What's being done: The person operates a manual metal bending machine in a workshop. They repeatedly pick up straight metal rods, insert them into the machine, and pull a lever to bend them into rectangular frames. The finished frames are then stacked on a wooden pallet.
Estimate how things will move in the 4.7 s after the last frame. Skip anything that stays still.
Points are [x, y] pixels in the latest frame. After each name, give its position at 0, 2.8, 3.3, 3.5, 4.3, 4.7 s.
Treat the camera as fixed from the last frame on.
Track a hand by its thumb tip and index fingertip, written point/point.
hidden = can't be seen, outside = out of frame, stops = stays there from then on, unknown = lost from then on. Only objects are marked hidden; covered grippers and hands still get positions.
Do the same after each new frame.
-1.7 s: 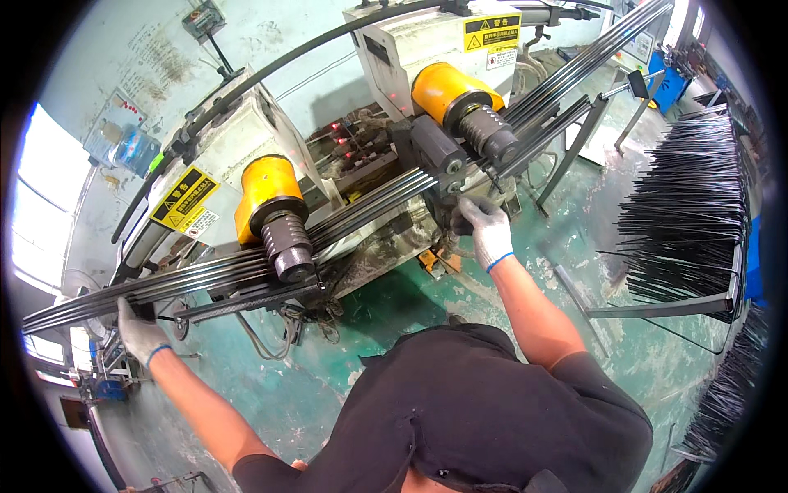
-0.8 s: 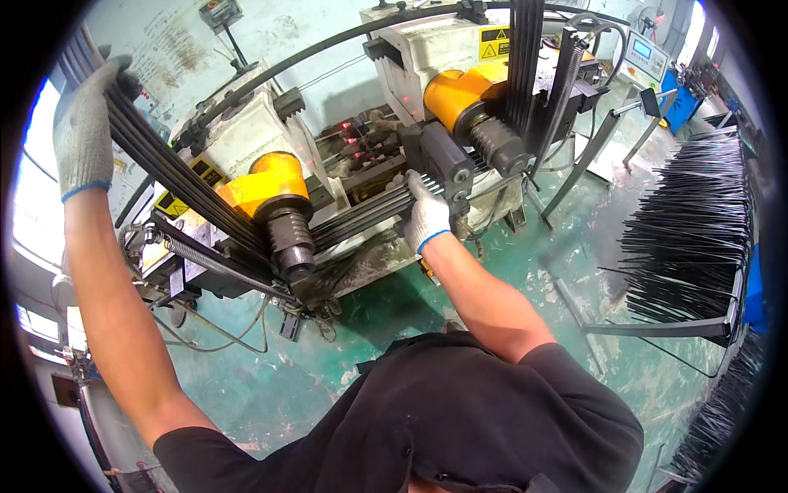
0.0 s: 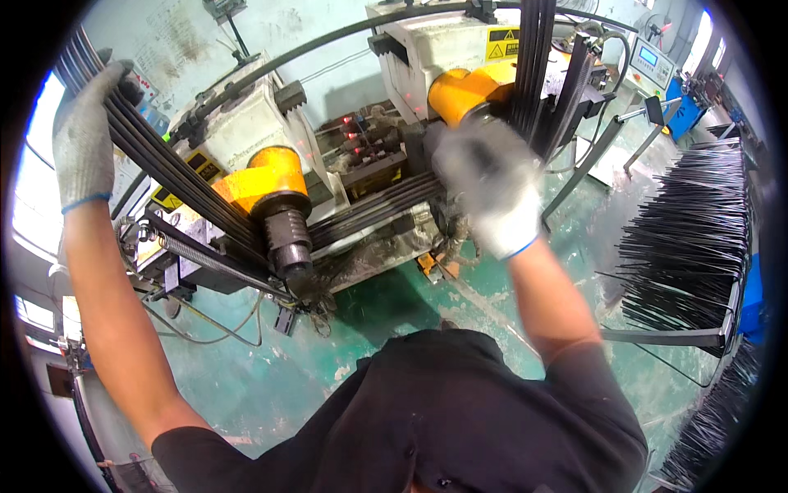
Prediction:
bundle of black metal tubes: [369, 210] [418, 415] [436, 464] outside outside outside
left hand: [117, 62]/[123, 66] [178, 430]/[190, 423] outside outside outside outside
right hand: [455, 151]/[453, 144] [518, 104]/[503, 115] [459, 318]/[460, 315] [465, 357]/[469, 365] [484, 463]/[483, 456] outside

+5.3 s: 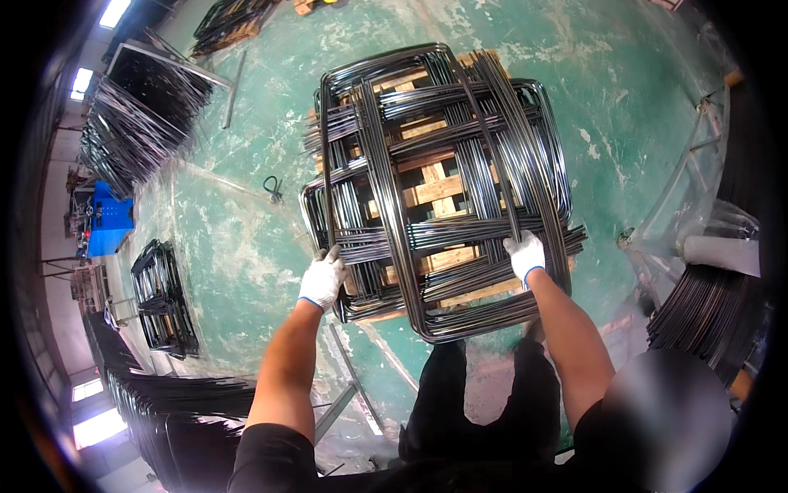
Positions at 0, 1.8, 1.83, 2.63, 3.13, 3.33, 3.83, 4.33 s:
bundle of black metal tubes: hidden hidden hidden hidden [707, 383] [684, 416] outside hidden
left hand: [343, 276]/[345, 271] [620, 401]/[621, 396] [624, 400]/[626, 395] [719, 362]/[716, 362] [736, 337]/[733, 344] [722, 381]/[720, 383] unknown
right hand: [510, 240]/[518, 241] [711, 345]/[710, 348] [711, 346]/[709, 349] [735, 371]/[724, 380] outside outside outside outside

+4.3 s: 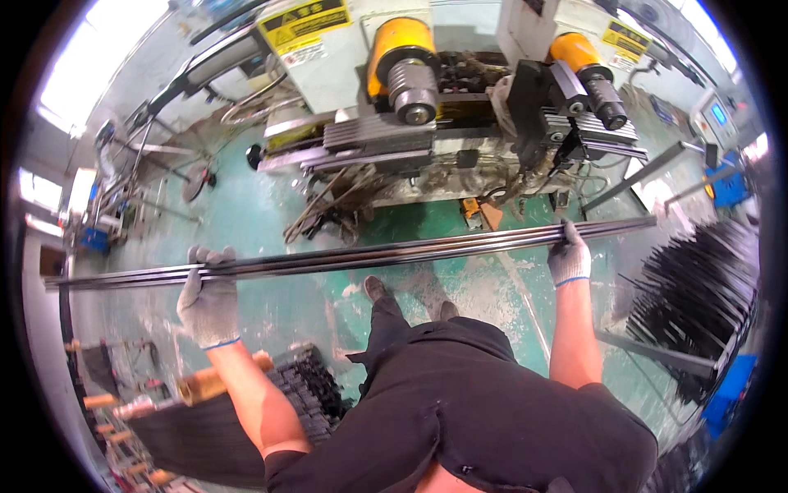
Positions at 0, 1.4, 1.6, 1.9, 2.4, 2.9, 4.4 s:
bundle of black metal tubes: [376, 256] [437, 126] [444, 126] [451, 127] [397, 140] [395, 140] [380, 140]
left hand: [193, 270]/[195, 252] [249, 154]/[264, 149] [240, 161]/[251, 157] [256, 153]/[263, 155] [241, 163]/[250, 158] [282, 151]/[295, 148] [160, 208]/[166, 201]
right hand: [570, 225]/[565, 221] [530, 101]/[531, 125] [525, 100]/[533, 127] [531, 103]/[529, 116] [528, 112]/[526, 116] [501, 114]/[499, 116] [486, 259]/[482, 263]

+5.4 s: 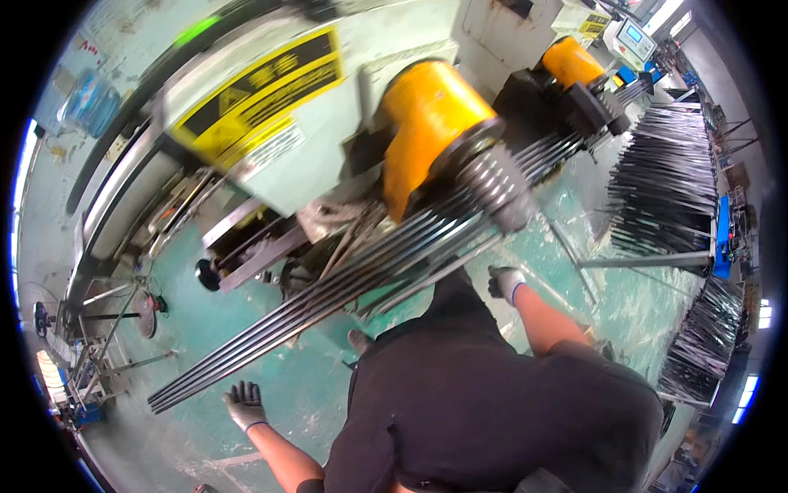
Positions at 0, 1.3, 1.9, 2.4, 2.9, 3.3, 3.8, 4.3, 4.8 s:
bundle of black metal tubes: [474, 203] [474, 203] [515, 155] [492, 155] [478, 152] [496, 151] [536, 158] [527, 158] [477, 163]
left hand: [220, 394]/[232, 384] [280, 336]/[289, 320] [199, 350]/[210, 326] [55, 309]/[62, 271] unknown
right hand: [489, 267]/[489, 273] [544, 267]/[542, 274] [637, 148]/[632, 150] [670, 76]/[671, 83] [680, 17]/[666, 13] unknown

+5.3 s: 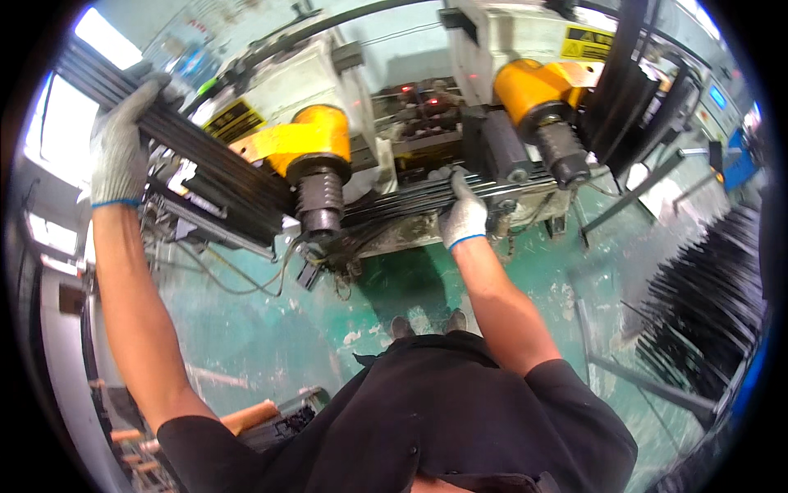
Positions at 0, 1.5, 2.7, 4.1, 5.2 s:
bundle of black metal tubes: [412, 200] [462, 293] outside outside outside
left hand: [155, 83]/[154, 73] [80, 254]/[95, 238] outside outside [544, 473]/[556, 471]

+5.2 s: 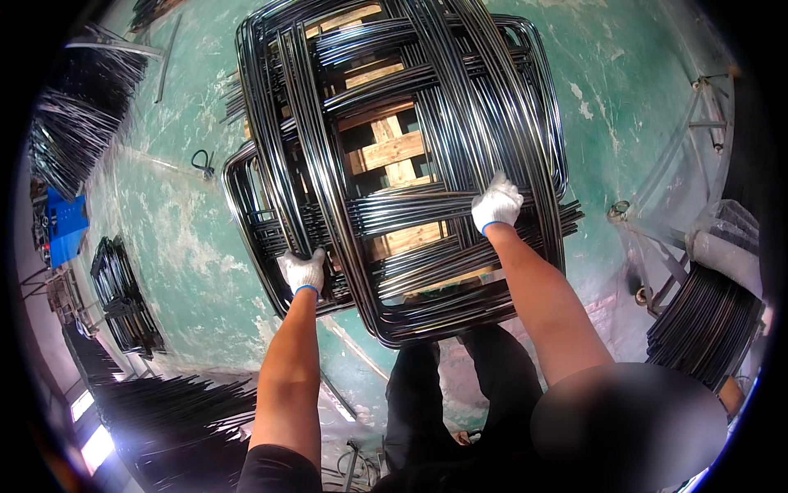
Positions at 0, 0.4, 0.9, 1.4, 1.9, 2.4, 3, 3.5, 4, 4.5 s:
bundle of black metal tubes: [323, 10] outside outside outside outside outside hidden hidden hidden hidden
bundle of black metal tubes: hidden hidden hidden hidden hidden hidden hidden [691, 408] outside outside
left hand: [315, 253]/[292, 254] [308, 273]/[291, 268] [325, 288]/[306, 283] [454, 358]/[448, 341] [624, 386]/[621, 377] [714, 393]/[715, 382] [721, 384]/[716, 376] [727, 373]/[722, 377] unknown
right hand: [481, 196]/[500, 179] [479, 215]/[491, 203] [483, 242]/[521, 219] [683, 423]/[698, 427] [704, 372]/[699, 381] [701, 381]/[693, 381] [720, 398]/[703, 409] outside outside outside

